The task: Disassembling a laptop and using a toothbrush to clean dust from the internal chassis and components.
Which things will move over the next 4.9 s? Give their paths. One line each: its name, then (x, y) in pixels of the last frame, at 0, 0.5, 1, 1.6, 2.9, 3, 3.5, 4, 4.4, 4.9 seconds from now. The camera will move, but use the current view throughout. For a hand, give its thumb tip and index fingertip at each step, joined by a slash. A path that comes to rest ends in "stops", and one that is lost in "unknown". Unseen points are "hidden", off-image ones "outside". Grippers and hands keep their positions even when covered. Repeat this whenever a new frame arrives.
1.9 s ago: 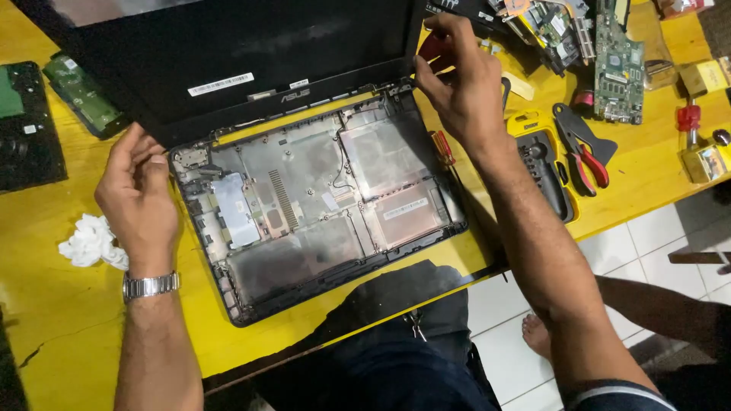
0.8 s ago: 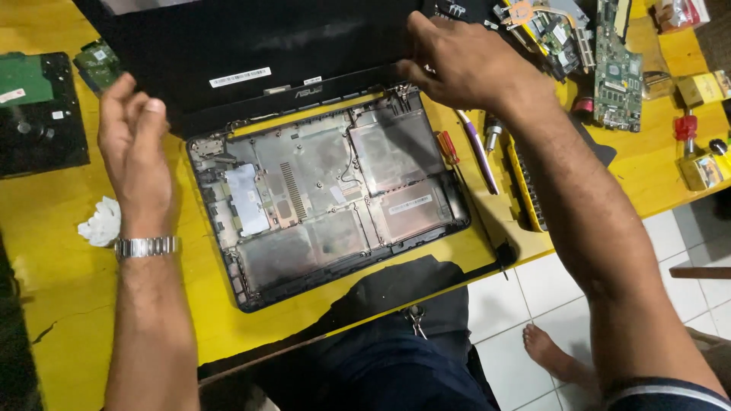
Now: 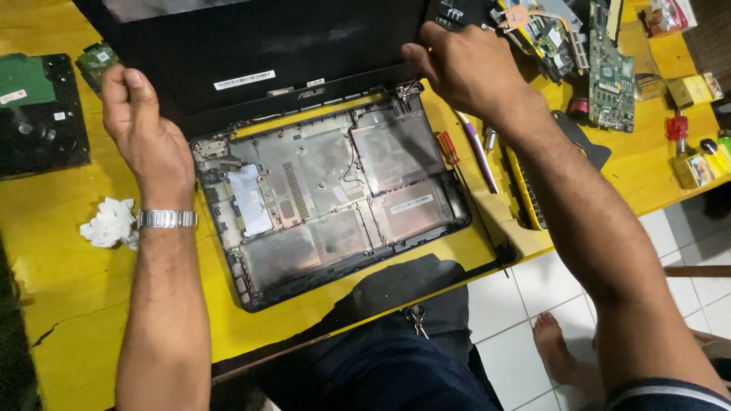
screwdriver with thick red and black handle: hidden (427, 65) (427, 64) (426, 63) (473, 66) (466, 75) hidden hidden hidden hidden
left hand: (135, 75)/(137, 70) (137, 79)/(135, 71) (135, 79)/(140, 77) (136, 79)/(140, 76) (137, 80)/(142, 79) (136, 78)/(143, 80) (139, 80)/(142, 77) (136, 78)/(144, 88) (137, 80)/(147, 86) (138, 81)/(142, 78)
right hand: (406, 50)/(435, 55) (423, 70)/(431, 50) (425, 82)/(431, 53) (422, 84)/(424, 57) (492, 63)/(492, 46) (481, 68)/(479, 52) (406, 92)/(413, 87) (421, 81)/(428, 80) (466, 119)/(469, 116) (478, 105)/(473, 102)

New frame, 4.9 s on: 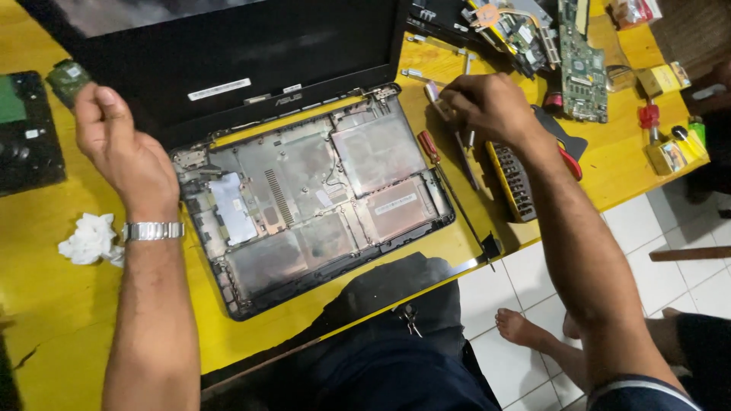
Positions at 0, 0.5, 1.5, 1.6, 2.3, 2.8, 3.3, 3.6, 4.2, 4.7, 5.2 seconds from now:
black ASUS laptop screen assembly: (231, 48) (269, 51) (257, 45) (257, 44) (268, 33) (276, 32) (267, 38) stops
screwdriver with thick red and black handle: hidden (338, 112) (222, 119) (218, 122) hidden hidden hidden hidden hidden (197, 127) (195, 127)
left hand: (107, 94)/(111, 90) (110, 103)/(108, 82) (103, 106)/(115, 76) (100, 106)/(115, 74) (72, 110)/(114, 76) (132, 119)/(101, 89) (69, 111)/(111, 77) (56, 117)/(113, 81) (44, 121)/(112, 77) (46, 118)/(113, 76) (39, 118)/(110, 76)
right hand: (452, 102)/(448, 99) (323, 128)/(315, 96) (175, 145)/(176, 128) (163, 157)/(168, 137) (129, 160)/(159, 151) (116, 180)/(177, 148) (128, 170)/(162, 137) (117, 175)/(156, 142) (140, 148)/(165, 130) (137, 166)/(152, 133) (173, 166)/(145, 145)

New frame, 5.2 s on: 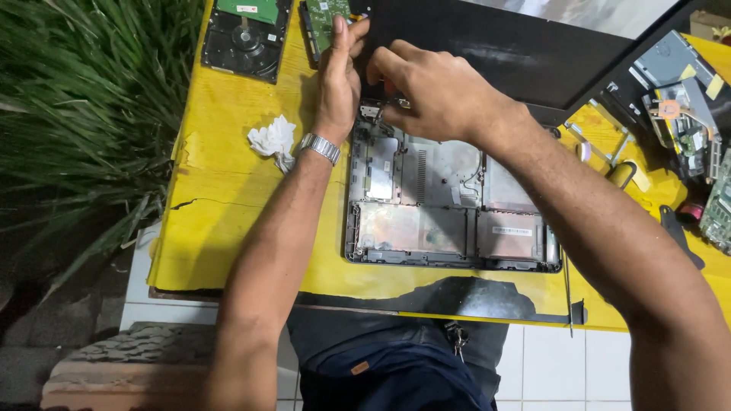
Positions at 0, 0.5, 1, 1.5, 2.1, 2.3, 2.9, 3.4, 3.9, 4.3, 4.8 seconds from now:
black ASUS laptop screen assembly: (521, 43) (522, 42) (523, 42) (516, 42) (516, 43) (513, 43) (462, 46) (459, 37) (498, 51) (489, 54) (442, 43)
screwdriver with thick red and black handle: (392, 88) (400, 89) (416, 172) (416, 172) (416, 172) (416, 172) (416, 172) (416, 172) (417, 175) (468, 157) (597, 218)
left hand: (332, 28)/(366, 20) (334, 29)/(368, 22) (337, 33)/(368, 22) (336, 31)/(368, 22) (337, 29)/(368, 22) (338, 29)/(368, 22) (333, 29)/(350, 18) (338, 29)/(347, 18) (366, 39)/(361, 26) (370, 37)/(365, 24) (346, 35)/(344, 25)
right hand: (389, 109)/(379, 83) (402, 94)/(394, 71) (431, 18)/(424, 15) (377, 121)/(381, 117) (380, 119)/(382, 118) (382, 120)/(383, 120) (596, 171)/(593, 177) (585, 166)/(582, 168) (439, 182)/(427, 166) (469, 161)/(476, 148) (591, 224)/(596, 223)

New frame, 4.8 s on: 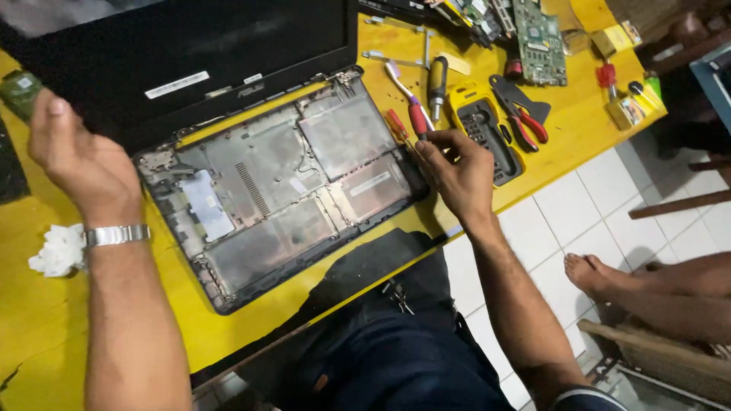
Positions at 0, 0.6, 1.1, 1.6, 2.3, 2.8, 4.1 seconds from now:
black ASUS laptop screen assembly: (183, 51) (182, 39) (190, 35) (203, 39) (208, 39) stops
screwdriver with thick red and black handle: (424, 135) hidden hidden hidden (418, 151) stops
left hand: (62, 106)/(53, 96) (75, 98)/(63, 87) (69, 99)/(52, 86) (78, 99)/(62, 88) (79, 100)/(60, 86) (79, 103)/(61, 86) (81, 105)/(63, 91)
right hand: (419, 145)/(426, 139) (405, 115)/(411, 105) (343, 26)/(351, 9) (347, 55)/(364, 24) (298, 173)/(307, 167) (277, 81)/(279, 91) (312, 118)/(301, 113)

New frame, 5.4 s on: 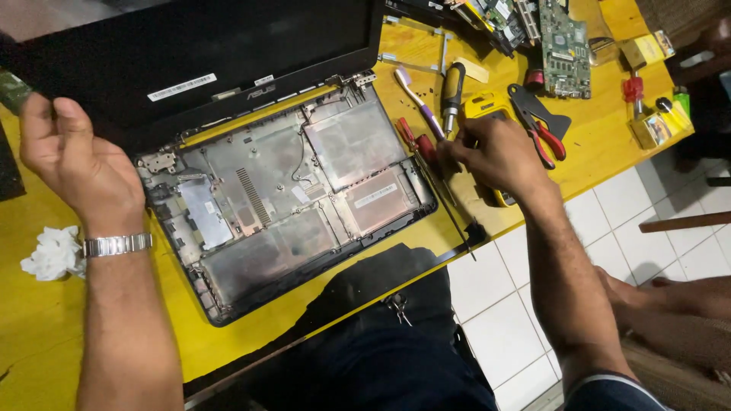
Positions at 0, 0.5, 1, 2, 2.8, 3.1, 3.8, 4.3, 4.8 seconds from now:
black ASUS laptop screen assembly: (200, 51) (195, 47) (198, 47) (207, 43) (198, 40) stops
left hand: (66, 100)/(64, 133) (66, 99)/(61, 118) (68, 104)/(58, 97) (71, 105)/(61, 101) (68, 103)/(63, 113) (67, 101)/(65, 126) (67, 102)/(63, 117) (72, 105)/(59, 98) (73, 103)/(60, 97)
right hand: (445, 145)/(469, 159) (373, 144)/(377, 133) (314, 116)/(326, 112) (314, 120)/(316, 103) (355, 98)/(354, 89) (330, 109)/(330, 100) (320, 99)/(333, 96) (344, 113)/(357, 94) (389, 40)/(393, 31)

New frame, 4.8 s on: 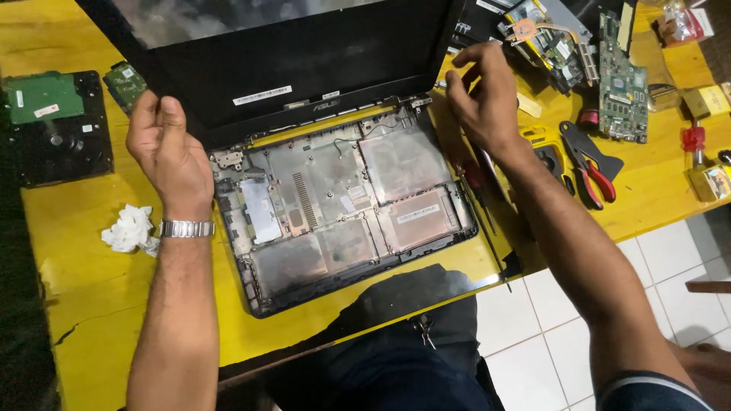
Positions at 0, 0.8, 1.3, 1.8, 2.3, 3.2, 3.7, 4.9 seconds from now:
black ASUS laptop screen assembly: (281, 55) (290, 44) (294, 44) (290, 43) (289, 40) (223, 32) (275, 74) (209, 22)
left hand: (172, 103)/(163, 97) (161, 99)/(154, 95) (156, 107)/(160, 93) (157, 103)/(148, 91) (153, 102)/(142, 88) (35, 90)/(21, 72) (140, 155)/(138, 123) (70, 92)/(56, 50)
right hand: (454, 72)/(460, 65) (443, 75)/(450, 68) (410, 135)/(410, 127) (397, 112)/(394, 115) (400, 125)/(400, 125) (399, 30)/(412, 13) (438, 104)/(443, 109) outside

